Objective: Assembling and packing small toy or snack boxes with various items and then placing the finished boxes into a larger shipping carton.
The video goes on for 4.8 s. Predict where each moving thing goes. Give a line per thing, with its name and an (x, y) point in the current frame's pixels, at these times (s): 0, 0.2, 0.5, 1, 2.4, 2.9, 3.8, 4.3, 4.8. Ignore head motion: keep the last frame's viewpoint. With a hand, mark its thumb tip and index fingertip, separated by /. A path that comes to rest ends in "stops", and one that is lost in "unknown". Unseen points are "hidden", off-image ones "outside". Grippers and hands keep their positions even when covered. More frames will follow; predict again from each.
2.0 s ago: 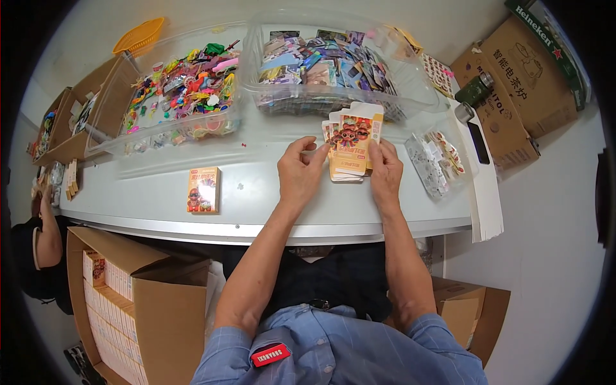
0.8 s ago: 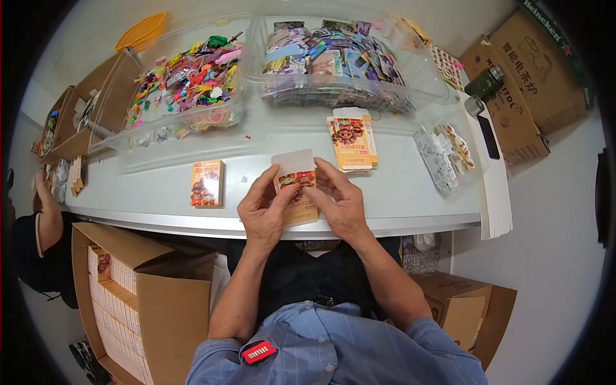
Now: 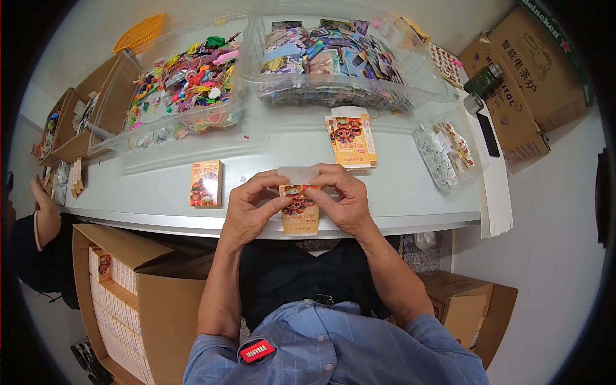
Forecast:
orange cartoon-printed box: (299, 205) (302, 206) (302, 210) (303, 215) (298, 199) (301, 207) (308, 209) (287, 203) (302, 194)
left hand: (287, 200)/(286, 177) (288, 197)/(287, 178) (291, 204)/(293, 189) (292, 197)/(295, 189) (282, 172)/(285, 166) (285, 183)/(291, 176) (291, 215)/(294, 197) (271, 194)/(269, 173) (289, 204)/(276, 182)
right hand: (311, 195)/(312, 181) (313, 196)/(311, 177) (313, 204)/(309, 192) (314, 197)/(308, 193) (306, 178)/(302, 172) (310, 185)/(305, 177) (320, 214)/(314, 193) (309, 232)/(302, 223) (390, 65)/(401, 59)

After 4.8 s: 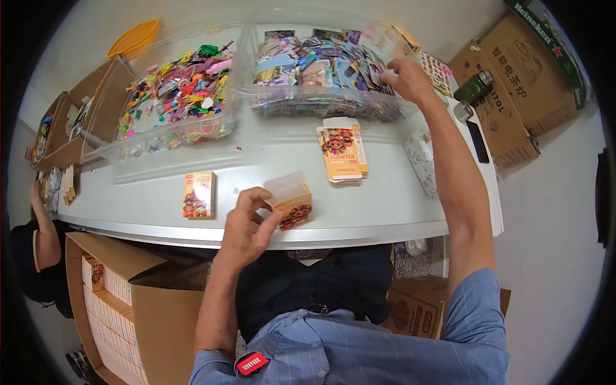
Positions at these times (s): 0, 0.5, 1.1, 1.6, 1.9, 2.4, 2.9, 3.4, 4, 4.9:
orange cartoon-printed box: (293, 206) (296, 203) (288, 190) (286, 190) (290, 192) (294, 197) (284, 198) (285, 197) (287, 198) (291, 202)
black trading card: hidden (391, 74) (394, 77) (398, 63) (363, 76) (298, 164) (284, 185) (284, 183) (286, 183) (284, 191)
left hand: (280, 216)/(267, 195) (291, 222)/(270, 195) (283, 207)/(262, 181) (280, 206)/(260, 179) (278, 205)/(267, 176) (278, 208)/(270, 176) (273, 209)/(261, 179) (273, 208)/(261, 177) (274, 208)/(262, 177) (278, 215)/(268, 185)
right hand: (379, 75)/(390, 68) (396, 63)/(400, 67) (393, 76)/(393, 73) (408, 55)/(404, 60) (392, 75)/(388, 67) (319, 152)/(312, 143) (389, 141)/(386, 132) (446, 142)/(447, 135) (442, 132)/(445, 135) (311, 186)/(317, 181)

